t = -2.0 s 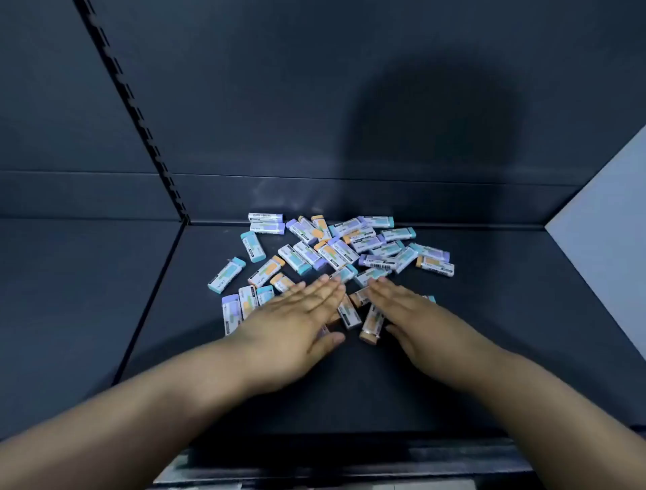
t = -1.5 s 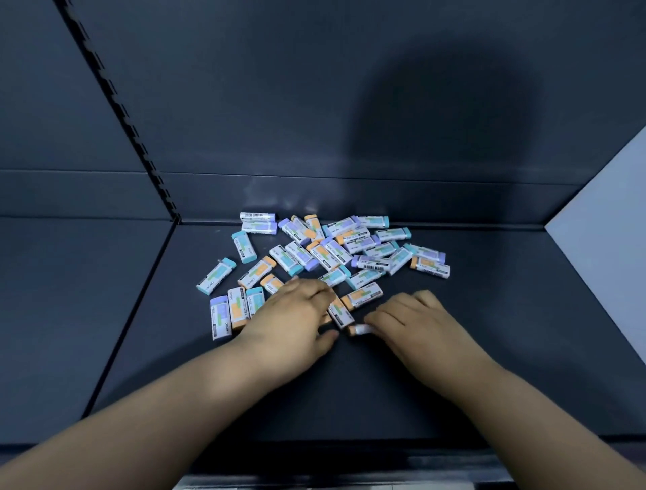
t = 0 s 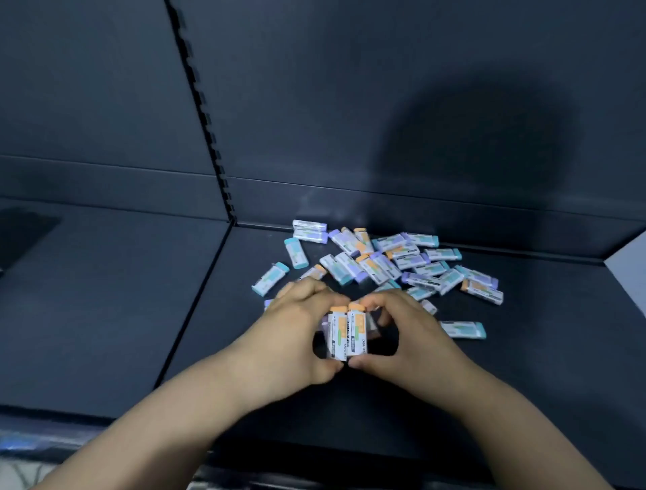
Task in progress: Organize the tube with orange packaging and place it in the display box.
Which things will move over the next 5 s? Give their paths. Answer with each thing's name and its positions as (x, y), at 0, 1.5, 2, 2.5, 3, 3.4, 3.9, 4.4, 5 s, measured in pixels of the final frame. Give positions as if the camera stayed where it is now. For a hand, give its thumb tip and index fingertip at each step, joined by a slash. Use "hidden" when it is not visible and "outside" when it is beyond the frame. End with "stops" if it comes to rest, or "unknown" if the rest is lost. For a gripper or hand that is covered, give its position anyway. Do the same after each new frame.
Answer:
orange-and-white eraser pack: (356, 331) outside outside outside outside outside stops
orange-and-white eraser pack: (338, 333) outside outside outside outside stops
left hand: (346, 362)/(360, 300) outside outside outside outside outside (124, 414)/(153, 324) (209, 349)/(235, 295) (346, 344)/(355, 300)
right hand: (346, 363)/(352, 307) outside outside outside outside outside (178, 415)/(228, 348) (338, 366)/(355, 331) (422, 314)/(421, 307)

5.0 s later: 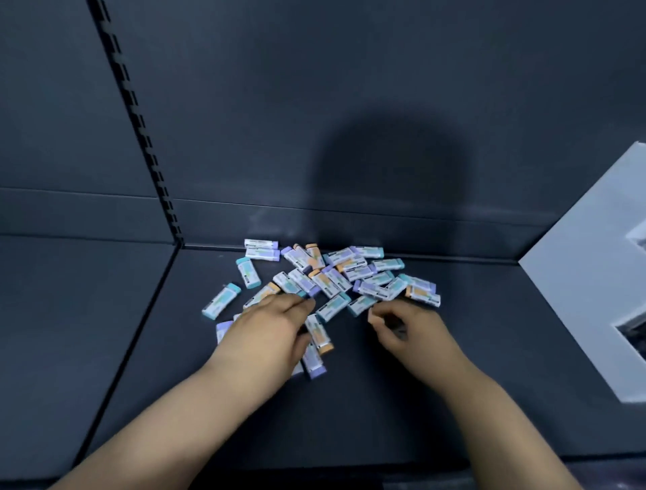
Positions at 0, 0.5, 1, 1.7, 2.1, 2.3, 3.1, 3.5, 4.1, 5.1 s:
orange-and-white eraser pack: (373, 315) (355, 319) (317, 331) (348, 331) (341, 353) (331, 341) outside outside outside outside
orange-and-white eraser pack: (319, 334) (295, 336) (269, 337) (282, 341) (292, 356) (292, 350) outside outside outside outside
left hand: (300, 360)/(306, 316) (357, 336)/(368, 279) (302, 356)/(279, 290) (306, 360)/(292, 295) (304, 379)/(305, 314) (309, 375)/(307, 308) outside outside outside outside
right hand: (370, 322)/(368, 316) (370, 303)/(354, 312) (315, 345)/(301, 305) (348, 304)/(328, 299) (338, 378)/(324, 317) (325, 365)/(313, 307) outside outside outside outside

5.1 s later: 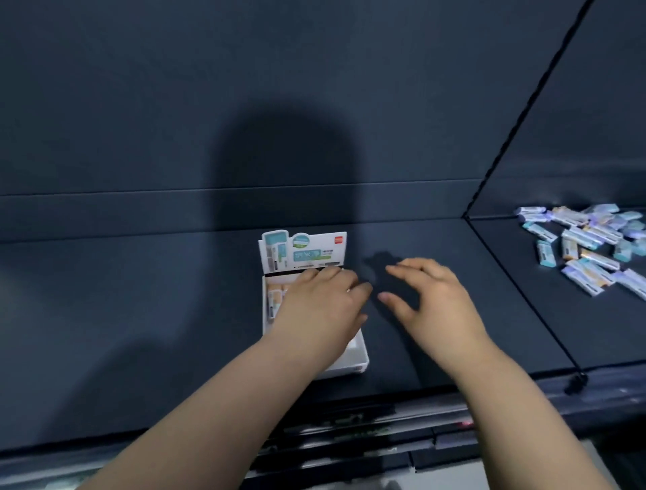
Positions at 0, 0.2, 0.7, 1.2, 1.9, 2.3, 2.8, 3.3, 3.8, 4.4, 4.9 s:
orange-and-white eraser pack: (600, 260) (600, 260) (600, 260) (600, 260) (632, 249) outside outside outside outside (625, 275) (525, 315)
orange-and-white eraser pack: (591, 274) (591, 274) (591, 274) (591, 274) (592, 274) (602, 257) outside outside outside (620, 277) (500, 317)
left hand: (356, 334)/(356, 300) (430, 325)/(430, 286) (627, 325)/(605, 287) (613, 280)/(596, 253) (603, 270)/(585, 246) (607, 245)/(592, 246) outside outside outside (624, 290)/(606, 243) (508, 328)/(490, 273)
right hand: (380, 297)/(387, 266) (448, 310)/(454, 266) outside outside/(641, 246) (633, 249)/(628, 240) outside outside outside outside (631, 295)/(601, 255) (526, 336)/(498, 288)

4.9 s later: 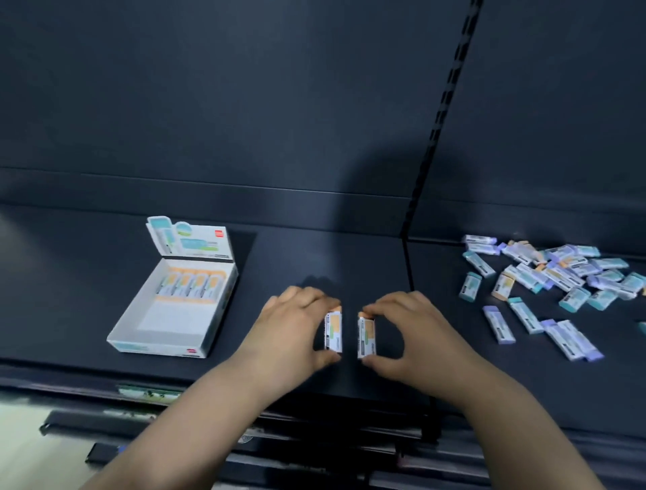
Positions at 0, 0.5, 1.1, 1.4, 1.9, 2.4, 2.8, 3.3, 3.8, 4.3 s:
orange-and-white eraser pack: (366, 335) (275, 334) (190, 285) (212, 285) (214, 285) (217, 287) (217, 287) (217, 287) hidden hidden
orange-and-white eraser pack: (333, 330) (238, 317) (124, 299) (131, 309) (129, 311) (128, 314) (126, 316) hidden hidden hidden
left hand: (348, 346)/(349, 288) (248, 338)/(249, 282) (150, 314)/(167, 258) (148, 320)/(168, 278) (144, 321)/(163, 306) (171, 288)/(190, 251) (302, 322)/(314, 266) (487, 363)/(482, 304) (501, 321)/(496, 279) (516, 302)/(497, 264)
right hand: (358, 357)/(353, 304) (267, 357)/(263, 304) (178, 296)/(195, 255) (204, 289)/(210, 265) (223, 292)/(219, 277) (205, 277)/(229, 258) (334, 329)/(364, 291) (545, 389)/(564, 339) (551, 324)/(563, 291) (510, 291)/(512, 272)

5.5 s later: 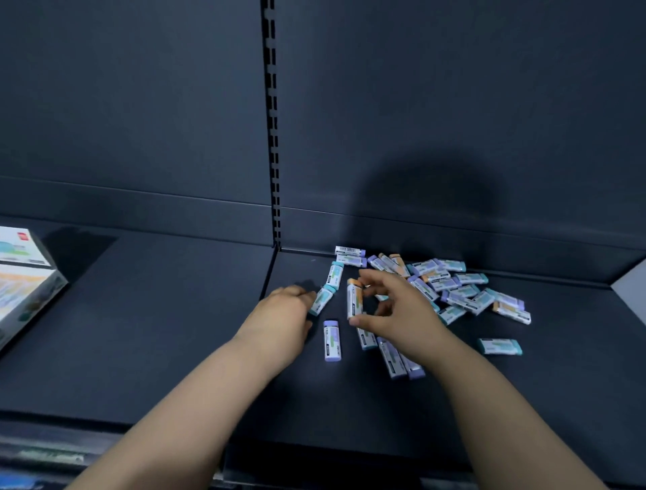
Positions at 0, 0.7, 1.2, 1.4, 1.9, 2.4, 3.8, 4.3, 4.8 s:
orange-and-white eraser pack: (354, 300) (360, 315) (358, 327) (349, 330) (357, 332) (356, 343) (78, 337) outside outside
orange-and-white eraser pack: (389, 263) (389, 263) (389, 263) (389, 262) (389, 325) (390, 327) (97, 333) outside outside
left hand: (312, 313)/(320, 281) (360, 334)/(374, 286) (376, 355)/(364, 295) (370, 357)/(351, 288) (373, 359)/(361, 292) (367, 360)/(355, 307) (87, 380)/(105, 314) outside outside
right hand: (348, 319)/(355, 270) (356, 342)/(362, 294) (397, 284)/(392, 272) (398, 268)/(395, 262) (389, 328)/(401, 330) (375, 343)/(385, 321) (90, 360)/(119, 293) outside outside

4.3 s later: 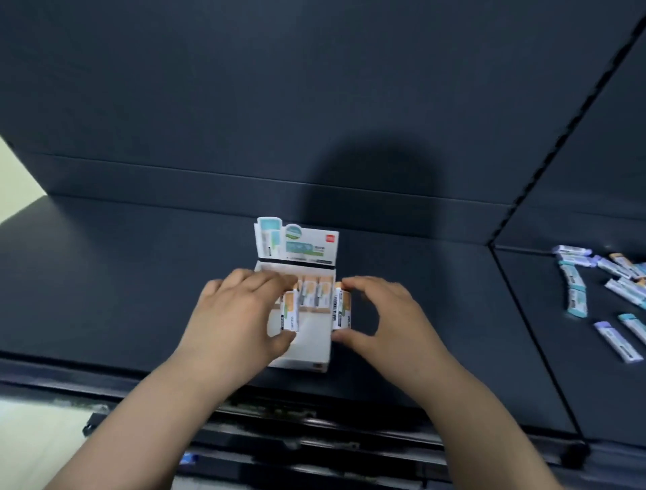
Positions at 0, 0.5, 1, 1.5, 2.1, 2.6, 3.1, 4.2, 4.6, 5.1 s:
orange-and-white eraser pack: (290, 310) (257, 323) (260, 319) (292, 332) (348, 356) hidden hidden hidden hidden hidden
orange-and-white eraser pack: (341, 306) (279, 326) (278, 320) (308, 333) (360, 355) hidden hidden hidden hidden hidden
left hand: (291, 338)/(294, 280) (279, 337)/(290, 299) (274, 334)/(284, 298) (308, 317)/(315, 272) outside outside outside outside outside outside
right hand: (327, 330)/(332, 273) (275, 335)/(279, 296) (278, 333)/(279, 305) (296, 312)/(305, 268) outside outside outside outside outside outside

